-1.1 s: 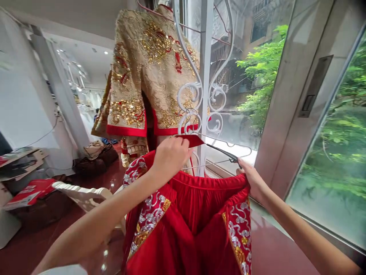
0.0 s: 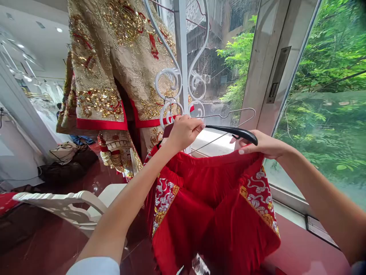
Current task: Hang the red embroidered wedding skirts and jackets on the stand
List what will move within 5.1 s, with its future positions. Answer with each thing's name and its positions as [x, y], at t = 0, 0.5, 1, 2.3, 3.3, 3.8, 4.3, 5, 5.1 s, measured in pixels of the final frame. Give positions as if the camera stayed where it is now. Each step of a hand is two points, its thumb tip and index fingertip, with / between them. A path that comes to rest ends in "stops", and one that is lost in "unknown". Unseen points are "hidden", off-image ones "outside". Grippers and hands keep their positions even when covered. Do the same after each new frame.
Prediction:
red embroidered pleated skirt: [209, 206] [214, 197] [206, 190] [170, 188] [183, 184] [175, 191] [179, 191] [166, 192] [164, 196]
dark red and black hanger: [180, 128] [179, 129] [178, 130] [169, 132] [170, 130] [167, 131] [166, 130] [171, 131] [171, 132]
left hand: [205, 124]/[200, 130] [206, 125]/[199, 134] [205, 126]/[198, 133] [193, 132]/[197, 136] [193, 132]/[198, 137] [191, 134]/[197, 137] [192, 134]/[200, 136] [194, 173]/[194, 157] [186, 179]/[185, 163]
right hand: [240, 157]/[234, 146] [242, 119]/[240, 121] [251, 119]/[241, 120] [222, 152]/[220, 151] [236, 140]/[229, 142] [225, 150]/[215, 146] [234, 143]/[226, 139] [189, 127]/[190, 134] [181, 127]/[182, 131]

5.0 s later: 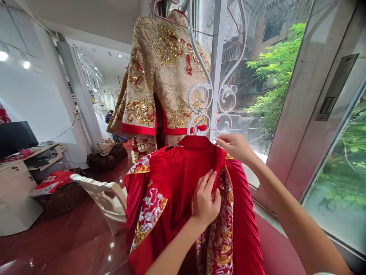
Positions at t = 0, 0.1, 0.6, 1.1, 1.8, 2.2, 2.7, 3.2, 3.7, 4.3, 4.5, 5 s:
red embroidered pleated skirt: [186, 206] [184, 210] [192, 203] [187, 204] [179, 200] [177, 201] [188, 204] [183, 206] [178, 208] [188, 207] stops
dark red and black hanger: [196, 142] [195, 142] [194, 142] [194, 142] [188, 142] [188, 141] [189, 141] [184, 140] [188, 141] [195, 142] stops
left hand: [216, 191]/[218, 174] [207, 197]/[208, 178] [162, 185]/[142, 177] [149, 164]/[152, 171] [161, 169]/[157, 174] [132, 168]/[134, 147] [141, 153]/[154, 150] [142, 138]/[154, 129] [175, 165]/[185, 149] [191, 144]/[180, 141] [192, 144]/[180, 142] [192, 146]/[182, 139]
right hand: [216, 141]/[216, 148] [207, 140]/[207, 144] [192, 138]/[202, 142] [193, 142]/[201, 140] [189, 141]/[200, 146] [189, 143]/[194, 142] [187, 142]/[195, 139] [187, 142]/[195, 140] [195, 140]/[200, 137] [229, 154]/[228, 160] [235, 151]/[237, 159] [228, 167]/[225, 155]

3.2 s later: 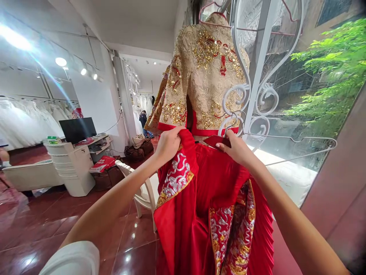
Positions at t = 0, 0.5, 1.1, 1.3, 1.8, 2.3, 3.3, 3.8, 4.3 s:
red embroidered pleated skirt: [212, 206] [207, 207] [215, 209] [215, 208] [218, 208] [213, 208] [220, 210] [210, 209] [205, 206]
dark red and black hanger: [215, 141] [220, 142] [227, 144] [227, 144] [227, 144] [230, 142] [221, 141] stops
left hand: [178, 136]/[188, 129] [207, 165]/[218, 150] [222, 146]/[209, 142] [223, 146]/[210, 143] [223, 148]/[211, 139] [246, 151]/[243, 142] [253, 145]/[239, 151] [241, 144]/[237, 146] [239, 144]/[235, 145]
right hand: [218, 143]/[226, 142] [227, 142]/[233, 139] [266, 161]/[264, 167] [276, 159]/[278, 169] [265, 175]/[262, 162] [288, 177]/[274, 174] [302, 206]/[286, 190] [246, 167]/[251, 156] [260, 155]/[256, 165]

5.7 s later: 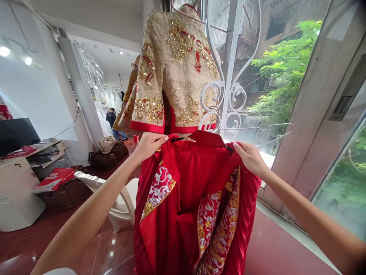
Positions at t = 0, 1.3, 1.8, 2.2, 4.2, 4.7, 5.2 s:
red embroidered pleated skirt: [194, 205] [205, 204] [206, 202] [203, 206] [196, 209] [195, 206] [204, 203]
right hand: [233, 144]/[237, 155] [229, 148]/[230, 152] [224, 147]/[235, 154] [217, 144]/[216, 140] [247, 164]/[243, 151] [247, 163]/[244, 158] unknown

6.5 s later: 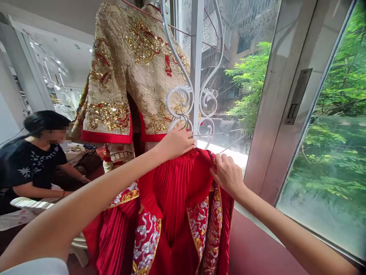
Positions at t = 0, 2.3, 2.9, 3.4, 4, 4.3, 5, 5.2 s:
red embroidered pleated skirt: [169, 212] [173, 227] [176, 234] [174, 242] [173, 237] [169, 238] [169, 226] [171, 225]
left hand: [195, 146]/[190, 144] [154, 157]/[152, 166] [158, 154]/[154, 165] [160, 165]/[154, 160] [126, 231]/[126, 214] [117, 237]/[113, 221] unknown
right hand: [213, 164]/[216, 160] [201, 157]/[198, 150] [201, 154]/[208, 162] [201, 163]/[203, 159] [213, 187]/[215, 169] [206, 202]/[216, 183] [193, 211]/[195, 200] [193, 222]/[204, 202]

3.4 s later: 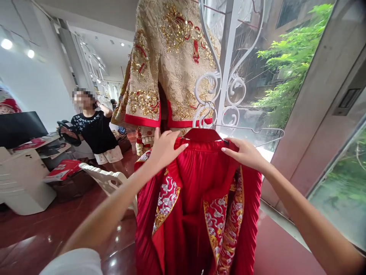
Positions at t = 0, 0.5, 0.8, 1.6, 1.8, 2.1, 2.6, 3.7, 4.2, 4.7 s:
red embroidered pleated skirt: [196, 208] [193, 206] [190, 206] [190, 198] [190, 199] [190, 200] [192, 198] [195, 201] [195, 202] [192, 202]
left hand: [186, 146]/[180, 142] [156, 195]/[156, 182] [151, 196]/[148, 184] unknown
right hand: [223, 149]/[225, 146] [233, 172]/[237, 156] [224, 185]/[236, 170] [212, 191]/[214, 182] [210, 200]/[221, 187] [202, 234]/[204, 223] [181, 246]/[181, 251] [183, 238]/[183, 249] [181, 221]/[180, 234] [186, 211]/[184, 221]

